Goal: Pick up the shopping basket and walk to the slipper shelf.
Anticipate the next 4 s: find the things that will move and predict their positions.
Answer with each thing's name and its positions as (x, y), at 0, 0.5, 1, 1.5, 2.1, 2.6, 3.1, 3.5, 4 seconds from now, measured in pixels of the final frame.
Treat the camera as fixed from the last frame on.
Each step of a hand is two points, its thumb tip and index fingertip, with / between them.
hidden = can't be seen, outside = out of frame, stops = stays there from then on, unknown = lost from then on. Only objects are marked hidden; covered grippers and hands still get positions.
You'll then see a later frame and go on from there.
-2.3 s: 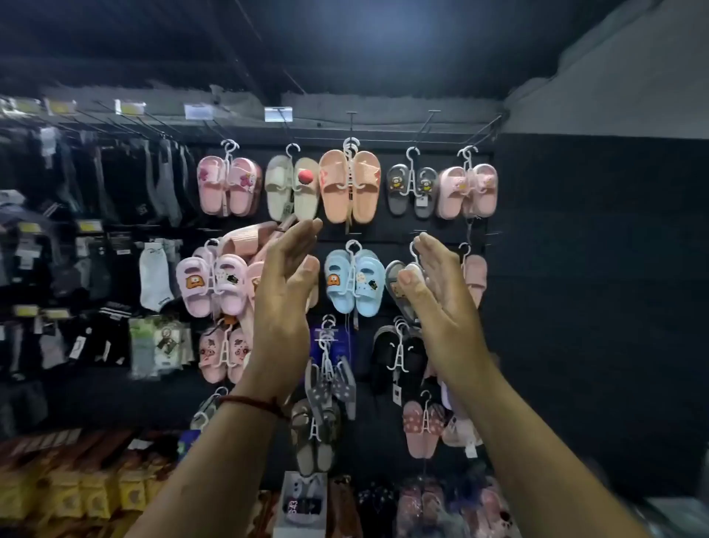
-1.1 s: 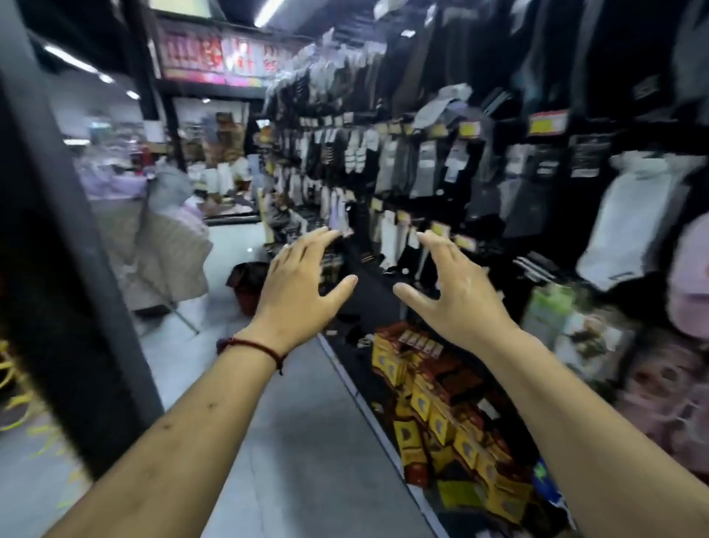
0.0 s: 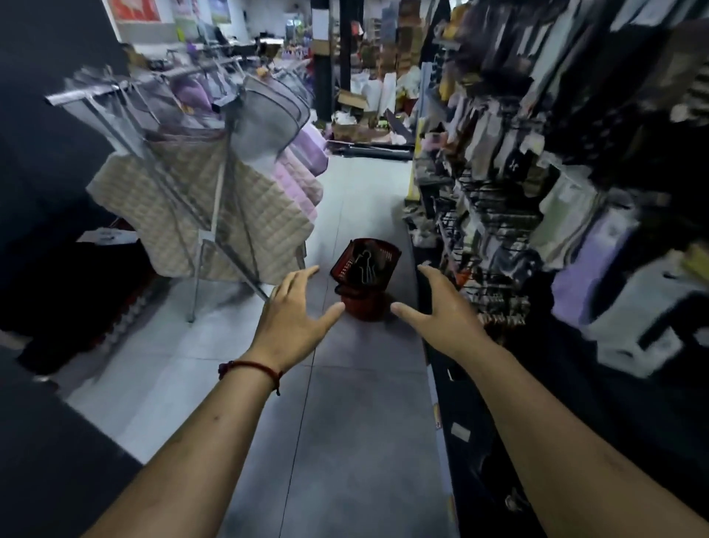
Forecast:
red shopping basket: (366, 275) (366, 275) (366, 275) (364, 279) (348, 286) (327, 287) (278, 327) (244, 499) outside
left hand: (342, 303)/(318, 267) (346, 214)/(334, 204) (345, 227)/(335, 229) (353, 280)/(342, 292) (324, 281)/(318, 287) (300, 280)/(293, 286) (290, 346)/(278, 353) outside unknown
right hand: (393, 300)/(420, 259) (366, 207)/(377, 195) (365, 212)/(373, 209) (373, 243)/(374, 238) (371, 252)/(378, 250) (356, 251)/(356, 253) (287, 264)/(282, 265) (207, 386)/(200, 391) outside

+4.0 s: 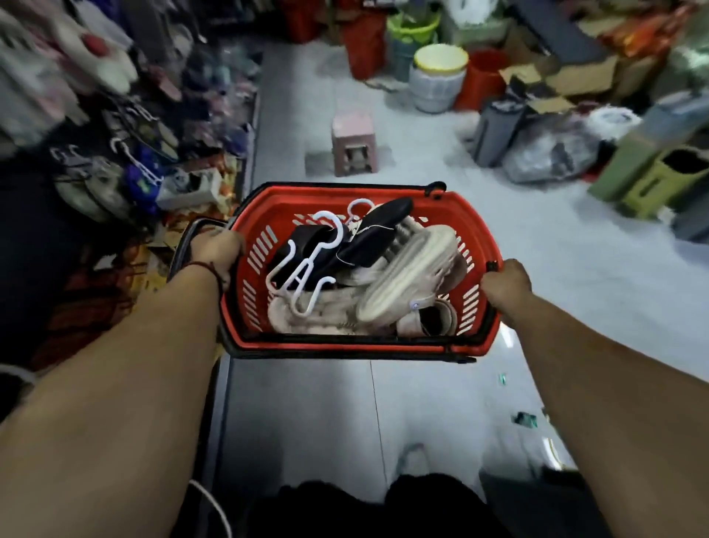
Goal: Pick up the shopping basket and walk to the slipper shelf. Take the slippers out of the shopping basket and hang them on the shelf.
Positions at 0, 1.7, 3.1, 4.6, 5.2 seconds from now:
red shopping basket: (360, 272) (285, 29) (273, 121) (277, 112) (277, 112)
cream clog with charms: (408, 275) (408, 275) (408, 275) (267, 108) (263, 111)
cream clog with charms: (430, 318) (430, 318) (430, 318) (267, 115) (267, 110)
left hand: (245, 250)/(246, 238) (250, 51)/(241, 54) (270, 128)/(262, 139) (277, 113)/(269, 111) (273, 113)/(264, 117)
right hand: (484, 277)/(487, 273) outside (276, 108)/(268, 99) (279, 121)/(267, 122) (265, 104)/(263, 105)

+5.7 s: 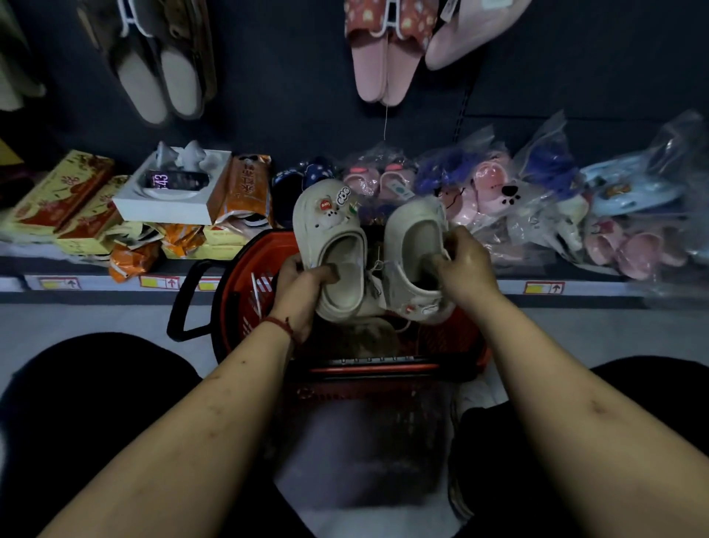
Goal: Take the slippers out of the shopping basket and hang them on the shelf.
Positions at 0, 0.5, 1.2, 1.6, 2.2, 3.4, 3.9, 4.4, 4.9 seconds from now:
cream clog with charms: (331, 249) (284, 226) (208, 230) (225, 220) (210, 210) (121, 219) (50, 210) (29, 204) (147, 147)
cream clog with charms: (419, 260) (315, 200) (230, 218) (245, 212) (236, 197) (156, 222) (113, 211) (122, 212) (262, 200)
white plastic slipper hanger: (261, 294) (261, 294) (261, 294) (261, 294) (261, 294) hidden (255, 286) (278, 259) (358, 218)
left hand: (340, 278)/(326, 262) (324, 281)/(312, 268) (304, 282)/(282, 273) (326, 272)/(308, 264) (328, 292)/(309, 275) (247, 236)/(242, 232) (152, 236)/(147, 232) (166, 242)/(158, 238) (280, 244)/(274, 239)
right hand: (435, 255)/(439, 241) (370, 250)/(363, 257) (368, 267)/(351, 264) (356, 257)/(377, 228) (380, 275)/(352, 225) (346, 298)/(334, 282) (248, 302)/(253, 299) (282, 226)/(282, 222) (357, 168)/(352, 165)

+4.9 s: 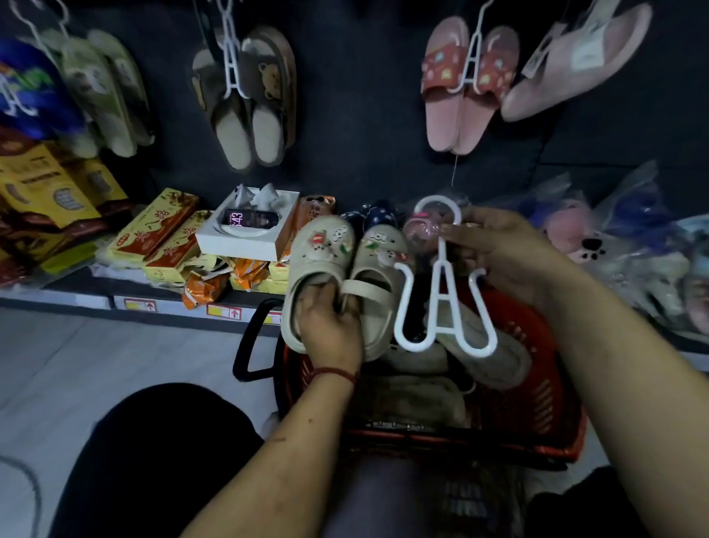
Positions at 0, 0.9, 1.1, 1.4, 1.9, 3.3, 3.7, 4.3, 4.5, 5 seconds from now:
cream clog with charms: (317, 272) (381, 269) (386, 271) (389, 268) (383, 256) (356, 293) (366, 300) (366, 312) (363, 315) (373, 302)
cream clog with charms: (377, 286) (441, 328) (449, 337) (498, 363) (498, 363) (498, 363) (498, 363) (511, 390) (519, 369) (502, 275)
white plastic slipper hanger: (443, 283) (440, 295) (436, 294) (442, 280) (433, 281) (400, 278) (413, 273) (415, 281) (412, 281) (410, 253)
left hand: (352, 296)/(344, 289) (407, 319)/(406, 298) (414, 323)/(415, 300) (415, 326)/(415, 292) (409, 308)/(412, 254) (382, 306)/(371, 285) (403, 287)/(397, 295) (408, 282)/(387, 299) (405, 283)/(387, 288) (407, 256)/(389, 270)
right hand: (443, 230)/(437, 226) (444, 257)/(437, 257) (443, 251)/(434, 258) (452, 235)/(445, 243) (427, 237)/(420, 238) (400, 235)/(397, 245) (415, 227)/(407, 236) (525, 397)/(522, 371) (512, 348)/(528, 340) (523, 272)/(533, 265)

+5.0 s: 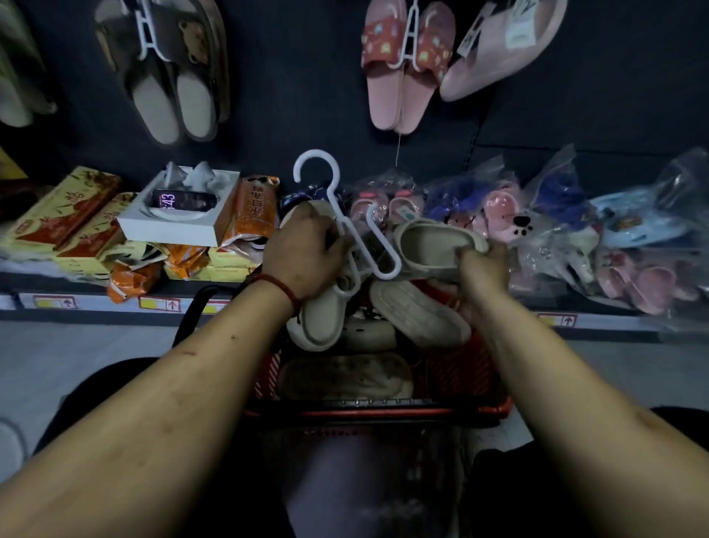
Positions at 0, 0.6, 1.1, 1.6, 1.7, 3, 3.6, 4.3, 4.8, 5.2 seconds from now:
cream clog with charms: (318, 283) (305, 280) (305, 294) (295, 285) (295, 282) (309, 141) (270, 64) (244, 36) (262, 58) (279, 54)
cream clog with charms: (439, 249) (379, 318) (392, 226) (373, 237) (372, 237) (375, 137) outside (274, 10) (293, 45) (314, 53)
white plastic slipper hanger: (348, 227) (338, 229) (346, 242) (335, 234) (335, 232) (347, 132) (303, 18) (274, 11) (289, 27) (302, 25)
left hand: (350, 235)/(333, 250) (341, 238)/(325, 244) (349, 246)/(335, 250) (335, 239)/(327, 239) (332, 238)/(322, 238) (340, 124)/(321, 154) outside/(281, 28) outside/(247, 21) (263, 10)/(265, 41) (289, 13)/(275, 32)
right hand: (461, 248)/(470, 241) (375, 309)/(386, 299) (403, 244)/(414, 238) (388, 258)/(402, 244) (384, 261)/(399, 246) (350, 118)/(353, 133) outside outside (275, 5)/(279, 21) (292, 8)/(298, 20)

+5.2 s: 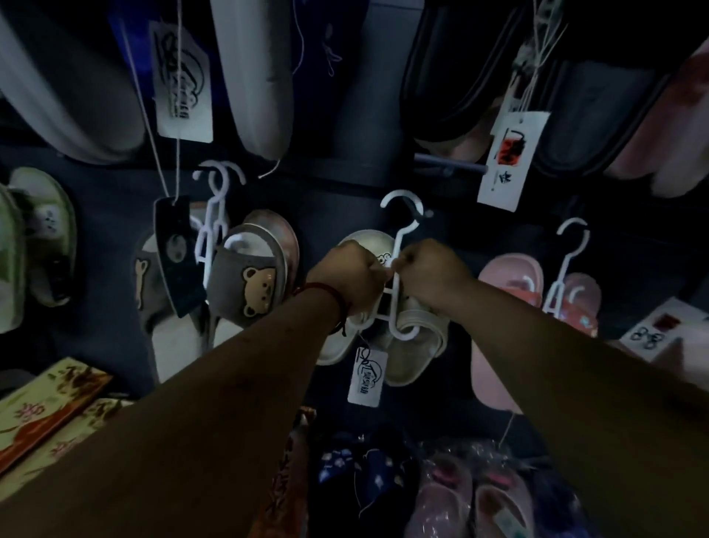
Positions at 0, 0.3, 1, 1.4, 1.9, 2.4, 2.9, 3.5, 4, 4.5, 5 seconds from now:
cream clog with charms: (357, 288) (361, 275) (361, 275) (359, 282) (358, 284) (349, 305) stops
cream clog with charms: (419, 322) (416, 304) (416, 300) (427, 300) (430, 297) (422, 328) stops
white plastic slipper hanger: (395, 268) (393, 259) (394, 256) (394, 256) (395, 258) (382, 279) stops
left hand: (389, 267)/(368, 290) (392, 259)/(373, 286) (373, 287)/(384, 224) (362, 280)/(351, 231) (364, 290)/(352, 235) (408, 441)/(387, 339) outside outside outside outside unknown
right hand: (393, 262)/(396, 271) (391, 252)/(397, 260) (398, 250)/(403, 257) (402, 250)/(405, 263) (390, 254)/(409, 269) (457, 427)/(460, 354) outside outside outside outside unknown

